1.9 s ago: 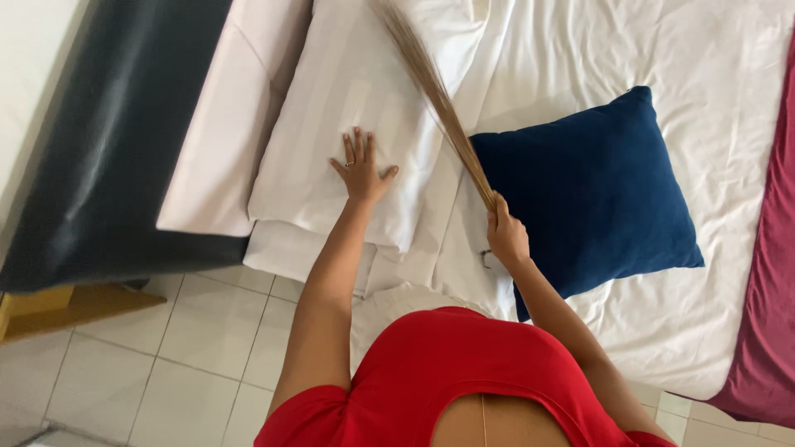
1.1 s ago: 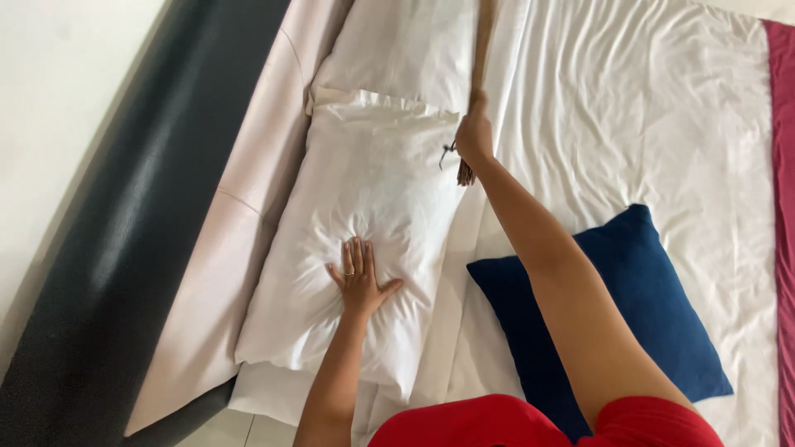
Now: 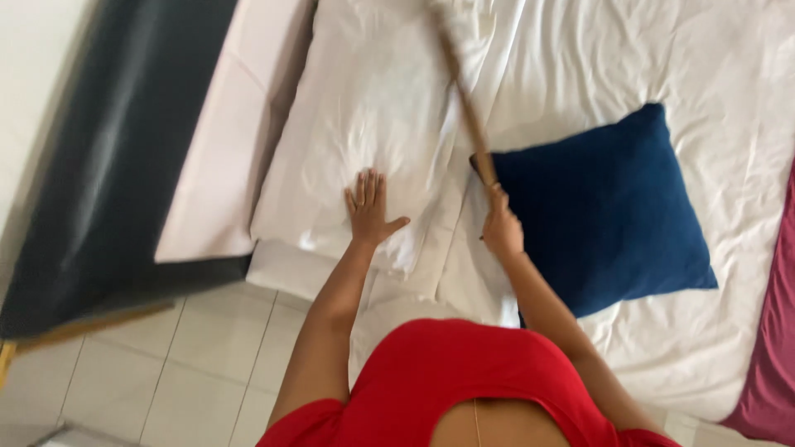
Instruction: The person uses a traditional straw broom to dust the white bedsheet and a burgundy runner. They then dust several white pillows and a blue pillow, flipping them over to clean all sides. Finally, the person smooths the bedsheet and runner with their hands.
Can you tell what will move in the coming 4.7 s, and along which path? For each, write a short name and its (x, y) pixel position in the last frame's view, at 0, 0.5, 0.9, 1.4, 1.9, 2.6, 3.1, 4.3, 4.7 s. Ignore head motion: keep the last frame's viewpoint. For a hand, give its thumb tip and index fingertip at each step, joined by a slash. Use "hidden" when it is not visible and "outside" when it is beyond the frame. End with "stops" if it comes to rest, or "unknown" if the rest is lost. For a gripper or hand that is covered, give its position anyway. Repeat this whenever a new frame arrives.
straw hand broom: (465, 106) (500, 156) (671, 193) (654, 205) stops
white-cased pillow with flag-print insert: (366, 124) (366, 124) (356, 137) (389, 225) (373, 199) (381, 225) (391, 240) (396, 231) (398, 230)
left hand: (406, 226)/(382, 177) (406, 267)/(413, 216) (367, 210)/(369, 196) (367, 303)/(362, 271) (384, 253)/(357, 216) (395, 203)/(416, 184) (384, 264)/(391, 267) (398, 249)/(406, 246) (398, 252)/(404, 251)
right hand: (491, 212)/(496, 188) (517, 253)/(522, 229) (619, 271)/(643, 256) (540, 218)/(549, 202) (444, 126)/(461, 122) (435, 234)/(430, 236) (461, 244)/(479, 236) (467, 217)/(488, 202) (460, 224)/(472, 219)

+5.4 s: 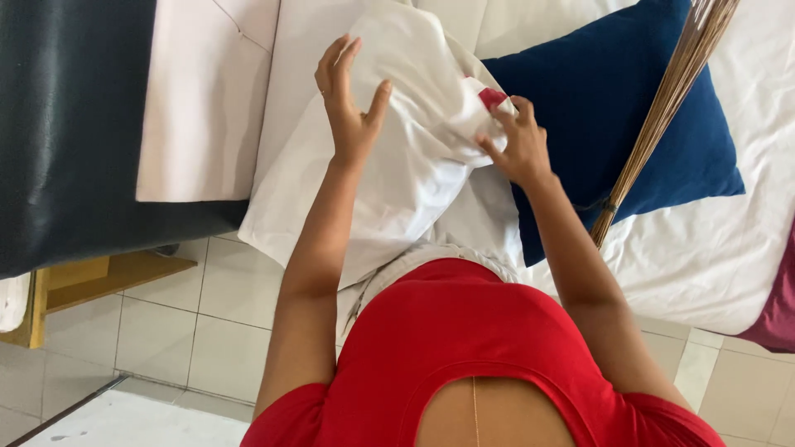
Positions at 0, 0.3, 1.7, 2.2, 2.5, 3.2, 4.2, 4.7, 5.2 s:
straw hand broom: (661, 109) (661, 109) (661, 109) (661, 109) (661, 109) (661, 109) (691, 109) (701, 175) outside
white-cased pillow with flag-print insert: (385, 149) (387, 145) (328, 40) (322, 15) (340, 24) (337, 17) (345, 48) stops
dark blue square cushion: (615, 124) (615, 124) (615, 124) (615, 124) (615, 124) (615, 124) (615, 124) (601, 125) (629, 74)
left hand: (386, 82)/(363, 49) (341, 145)/(323, 123) (261, 54)/(220, 28) (350, 92)/(314, 46) (363, 88)/(330, 53) (361, 97)/(327, 51) (499, 188)/(482, 179) (575, 132)/(527, 137) outside
right hand: (475, 140)/(492, 109) (524, 118)/(539, 108) (411, 32)/(440, 8) (310, 33)/outside (325, 39)/outside (334, 59)/(341, 17) (617, 195)/(661, 172) (652, 266)/(661, 260) (705, 278)/(707, 270)

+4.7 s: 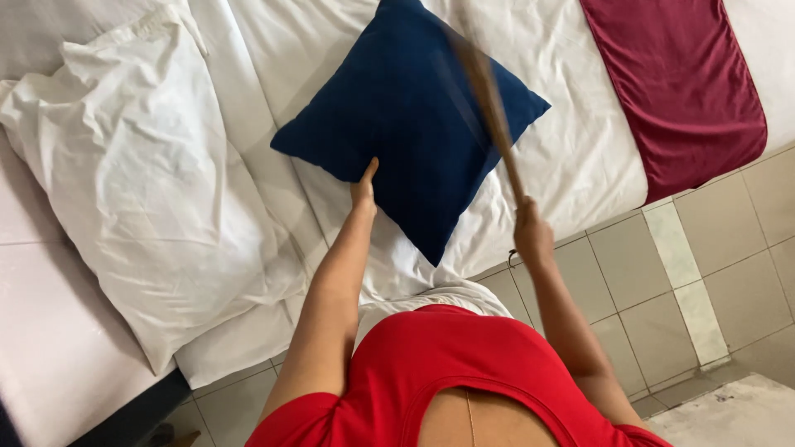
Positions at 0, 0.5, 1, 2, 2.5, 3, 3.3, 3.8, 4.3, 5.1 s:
straw hand broom: (494, 118) (571, 114) (574, 121) (421, 118) (397, 128) (503, 87) (493, 82) stops
dark blue square cushion: (412, 118) (367, 92) (332, 150) (336, 150) (338, 148) (342, 144) (340, 142) (339, 145) (175, 66) (101, 106)
left hand: (379, 148)/(360, 166) (307, 40)/(304, 36) (385, 205)/(365, 168) (330, 235)/(299, 238) (329, 235)/(315, 244) (331, 235)/(307, 238) (327, 224)/(296, 229) (286, 205)/(265, 209) (5, 181)/outside (146, 194)/(96, 187)
right hand: (513, 210)/(518, 200) (544, 201)/(543, 193) (554, 195)/(554, 184) (455, 201)/(454, 174) (457, 204)/(453, 181) (476, 159)/(488, 143) (427, 141)/(447, 127) (409, 145)/(417, 143) (258, 83)/(269, 79) (388, 162)/(401, 138)

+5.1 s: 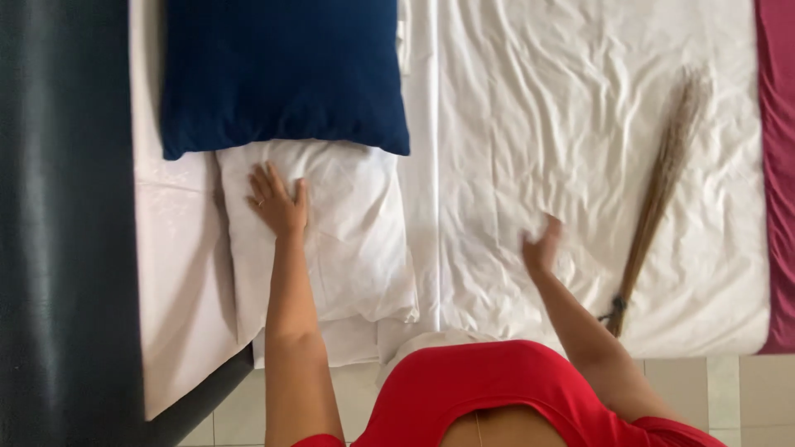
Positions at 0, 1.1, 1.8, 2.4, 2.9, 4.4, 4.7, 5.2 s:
straw hand broom: (655, 201) (615, 208) (698, 258) (700, 328) (708, 284) (734, 270) (687, 294) (651, 324)
left hand: (306, 184)/(270, 164) (495, 333)/(496, 300) (473, 359)/(471, 343) (466, 424)/(463, 409) (520, 383)/(520, 373) (506, 330)/(497, 322) (509, 346)/(503, 349) (509, 352)/(505, 350)
right hand: (525, 229)/(550, 214) (621, 276)/(632, 277) (678, 334)/(681, 340) (666, 402)/(666, 406) (717, 384)/(721, 388) (712, 315)/(715, 320) (684, 331)/(689, 339) (665, 369)/(672, 373)

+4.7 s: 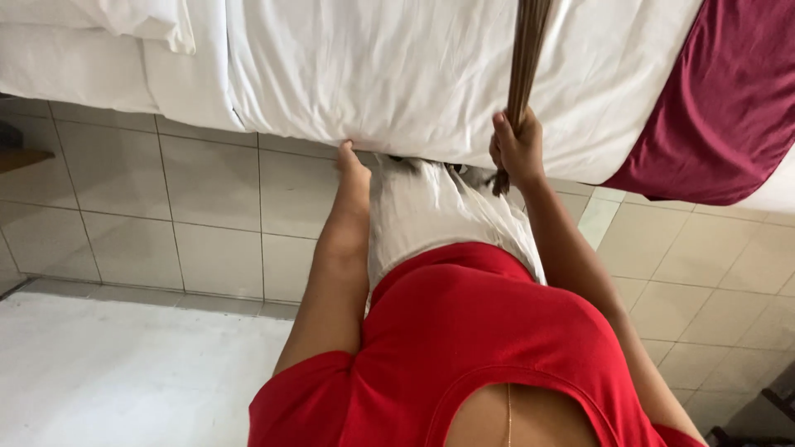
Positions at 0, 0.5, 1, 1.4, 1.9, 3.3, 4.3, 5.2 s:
straw hand broom: (525, 56) (472, 95) (530, 139) (593, 153) (569, 74) (547, 95) (573, 106) (634, 85)
left hand: (343, 130)/(346, 139) (354, 144)/(355, 145) (455, 98)/(472, 83) (653, 122)/(667, 131) (610, 84)/(618, 59) (571, 66)/(588, 39) (606, 67)/(619, 72) (460, 134)/(442, 103)
right hand: (502, 107)/(505, 118) (470, 155)/(477, 162) (506, 209)/(510, 213) (562, 206)/(551, 202) (706, 169)/(670, 178) (527, 173)/(532, 189) (496, 220)/(488, 234) (608, 202)/(612, 199)

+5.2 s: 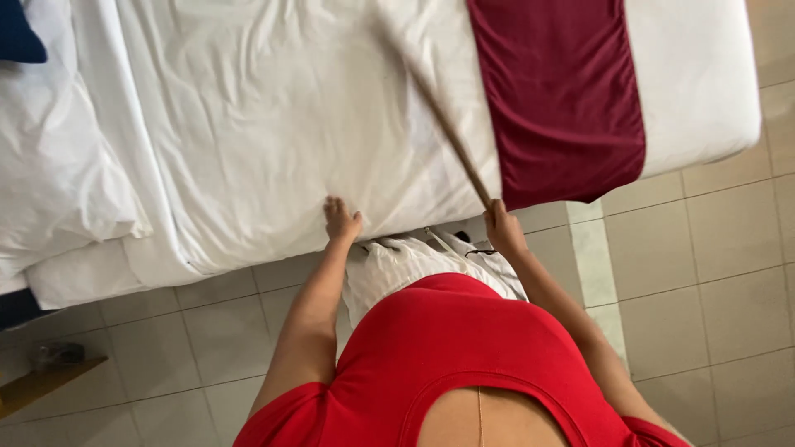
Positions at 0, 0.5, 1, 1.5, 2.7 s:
straw hand broom: (443, 124) (638, 143) (596, 120) (547, 96) outside
left hand: (361, 211)/(339, 195) (501, 181)/(491, 165) (499, 177)/(504, 172) (553, 145)/(532, 125) (672, 132)/(628, 126)
right hand: (486, 212)/(491, 209) (605, 225)/(610, 226) (597, 224)/(601, 224) (616, 177)/(621, 172) outside

